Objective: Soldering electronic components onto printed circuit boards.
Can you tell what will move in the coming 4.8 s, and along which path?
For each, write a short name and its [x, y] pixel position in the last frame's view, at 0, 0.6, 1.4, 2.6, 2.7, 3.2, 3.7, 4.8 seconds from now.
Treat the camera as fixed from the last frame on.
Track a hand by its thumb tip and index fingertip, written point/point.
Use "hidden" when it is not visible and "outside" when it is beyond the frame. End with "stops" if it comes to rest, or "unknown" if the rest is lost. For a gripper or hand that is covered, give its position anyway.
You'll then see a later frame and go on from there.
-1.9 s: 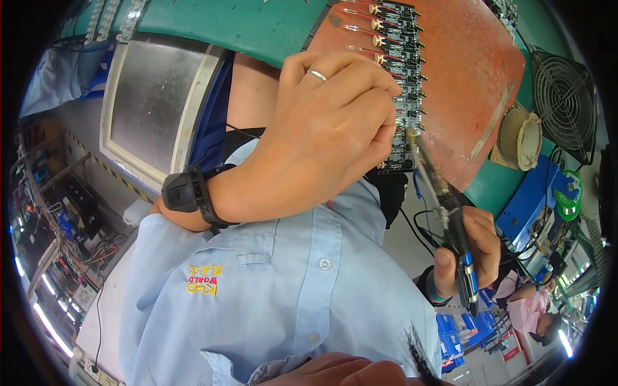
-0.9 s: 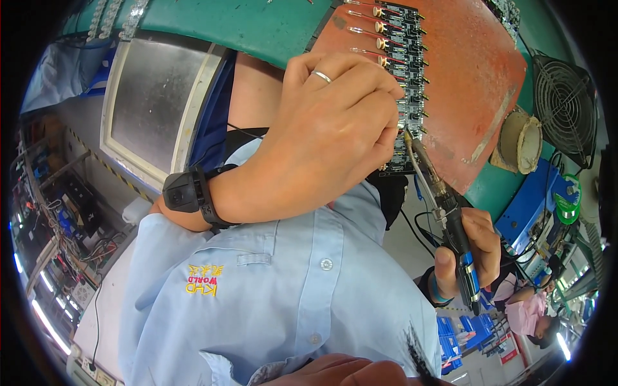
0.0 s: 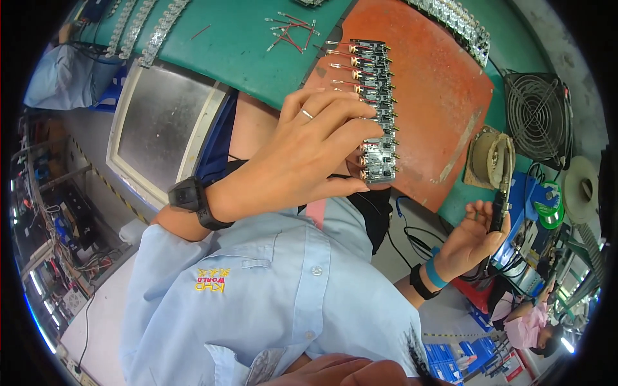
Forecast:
black and blue soldering iron: [501, 201] [482, 170] [454, 180] [437, 183] [436, 182] [468, 213] [433, 224] [443, 219]
short red and black LED lead: hidden hidden [355, 140] [384, 189] [383, 189] hidden hidden hidden
left hand: [355, 186]/[377, 136] [277, 47]/[266, 41] [329, 143]/[338, 129] [362, 189]/[367, 180] [362, 189]/[367, 182] [361, 151]/[362, 148] [360, 146]/[361, 143] [359, 144]/[363, 141]
right hand: [499, 240]/[504, 208] [489, 210]/[492, 177] [443, 208]/[457, 167] [411, 207]/[443, 178] [408, 204]/[439, 180] [461, 256]/[481, 213] [421, 267]/[452, 230] [425, 260]/[458, 225]

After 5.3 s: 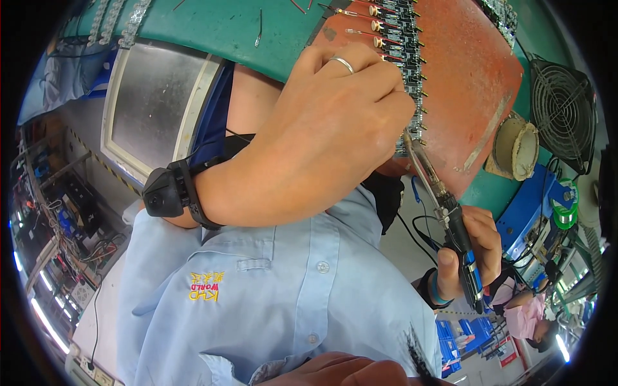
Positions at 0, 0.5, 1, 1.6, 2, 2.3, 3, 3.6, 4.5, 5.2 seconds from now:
black and blue soldering iron: [451, 214] [451, 214] [514, 204] [522, 170] [515, 162] [513, 167] [512, 163] [472, 167] [467, 172] [467, 170]
short red and black LED lead: hidden hidden hidden hidden hidden hidden outside [415, 181] [401, 172] [402, 177]
short thin red wire: [180, 4] [180, 4] [180, 4] [180, 4] [187, 2] [192, 0] [184, 3] stops
left hand: [374, 124]/[380, 120] [374, 123]/[380, 121] [377, 127]/[382, 125] [343, 94]/[338, 80] [202, 4]/[194, 4] [197, 3]/[190, 3] outside [382, 178]/[398, 170] [377, 179]/[379, 175] [378, 174]/[382, 173]
right hand: [433, 256]/[467, 218] [434, 255]/[468, 220] [511, 247]/[512, 212] [517, 212]/[524, 182] [513, 199]/[518, 171] [512, 200]/[518, 172] [511, 197]/[517, 168] [446, 192]/[474, 157] [425, 189]/[466, 158] [436, 192]/[472, 157]

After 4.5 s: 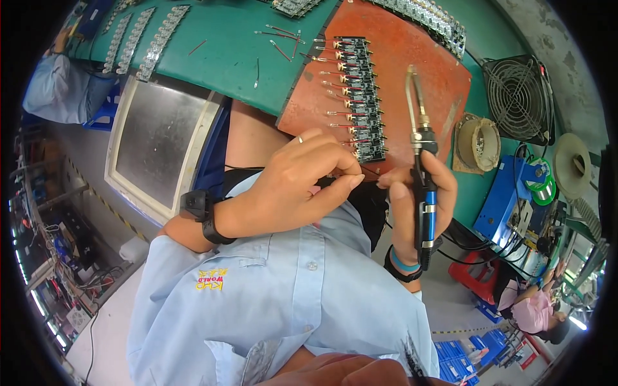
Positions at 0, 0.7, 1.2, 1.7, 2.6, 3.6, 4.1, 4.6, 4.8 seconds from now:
black and blue soldering iron: [424, 164] [424, 162] [426, 161] [410, 163] [457, 175] [415, 214] [415, 215] [439, 217] [468, 205]
short red and black LED lead: [370, 173] [372, 176] [373, 183] [369, 191] [347, 159] hidden hidden hidden hidden
left hand: [352, 181]/[352, 175] [353, 179]/[355, 174] [354, 184]/[354, 179] [351, 190]/[351, 187] [328, 165]/[329, 161] [349, 155]/[353, 151] stops
right hand: [393, 185]/[421, 153] [402, 185]/[426, 151] [397, 188]/[426, 154] [377, 194]/[403, 168] [441, 200]/[465, 166] [402, 250]/[433, 221] [401, 249]/[432, 219] [418, 257]/[452, 219] [472, 240]/[478, 209]

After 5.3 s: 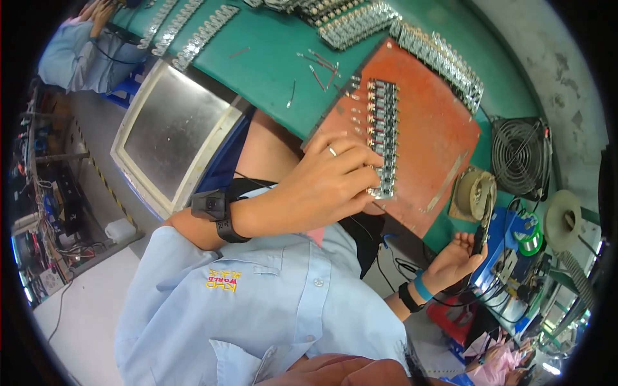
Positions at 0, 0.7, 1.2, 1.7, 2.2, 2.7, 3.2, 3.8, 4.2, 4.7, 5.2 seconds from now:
black and blue soldering iron: [482, 232] [478, 217] [477, 216] [476, 217] [475, 217] [473, 219] [472, 222] [478, 211] [477, 212] [474, 219] [470, 229]
left hand: [366, 195]/[373, 184] [307, 55]/[278, 13] [306, 58]/[282, 13] [302, 58]/[291, 23] unknown
right hand: [480, 261]/[484, 239] [480, 249]/[482, 226] [480, 243]/[481, 224] [480, 244]/[481, 224] [479, 244]/[481, 224] [479, 244]/[480, 225] [475, 245]/[477, 225] [480, 236]/[481, 217] [483, 237]/[483, 218] [477, 246]/[479, 224] [471, 255]/[474, 231]

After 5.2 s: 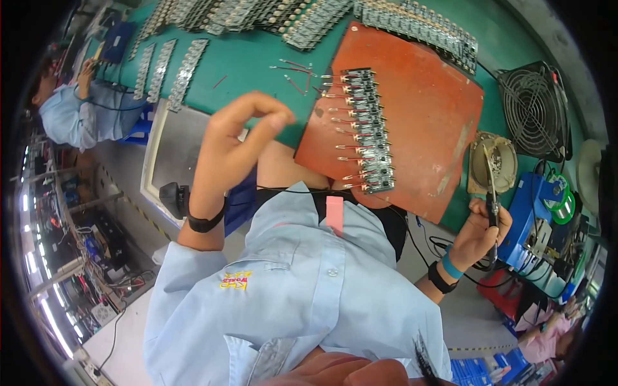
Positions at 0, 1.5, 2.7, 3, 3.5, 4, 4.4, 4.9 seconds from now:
black and blue soldering iron: [492, 205] [481, 193] [485, 193] [486, 190] stops
circuit board strip with red LED leads: [369, 129] [371, 126] outside stops
left hand: [292, 125]/[295, 120] [356, 80]/[347, 68] outside [146, 81]/[147, 70] [274, 101]/[271, 99] [244, 91]/[239, 87] [307, 98]/[308, 90] [306, 94]/[310, 93]
right hand: [496, 235]/[499, 206] [487, 224]/[491, 193] [490, 218]/[489, 189] [496, 213]/[495, 187] [492, 212]/[493, 187] [495, 214]/[494, 187] stops

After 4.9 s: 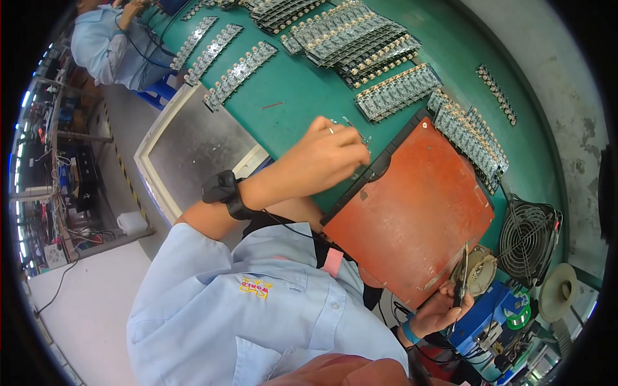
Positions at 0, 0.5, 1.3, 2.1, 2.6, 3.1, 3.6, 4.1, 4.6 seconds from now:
black and blue soldering iron: [461, 288] [460, 287] [461, 287] [454, 287] [453, 289] [450, 288] [453, 281] [445, 286] [448, 282]
left hand: [354, 162]/[359, 164] [341, 177]/[342, 175] [354, 160]/[351, 159] outside unknown
right hand: [458, 314]/[468, 290] [459, 314]/[467, 290] [459, 315]/[465, 291] [452, 301]/[458, 287] [451, 302]/[459, 282] [447, 299]/[456, 280] [453, 303]/[461, 281] [443, 305]/[456, 289] [450, 302]/[458, 285]

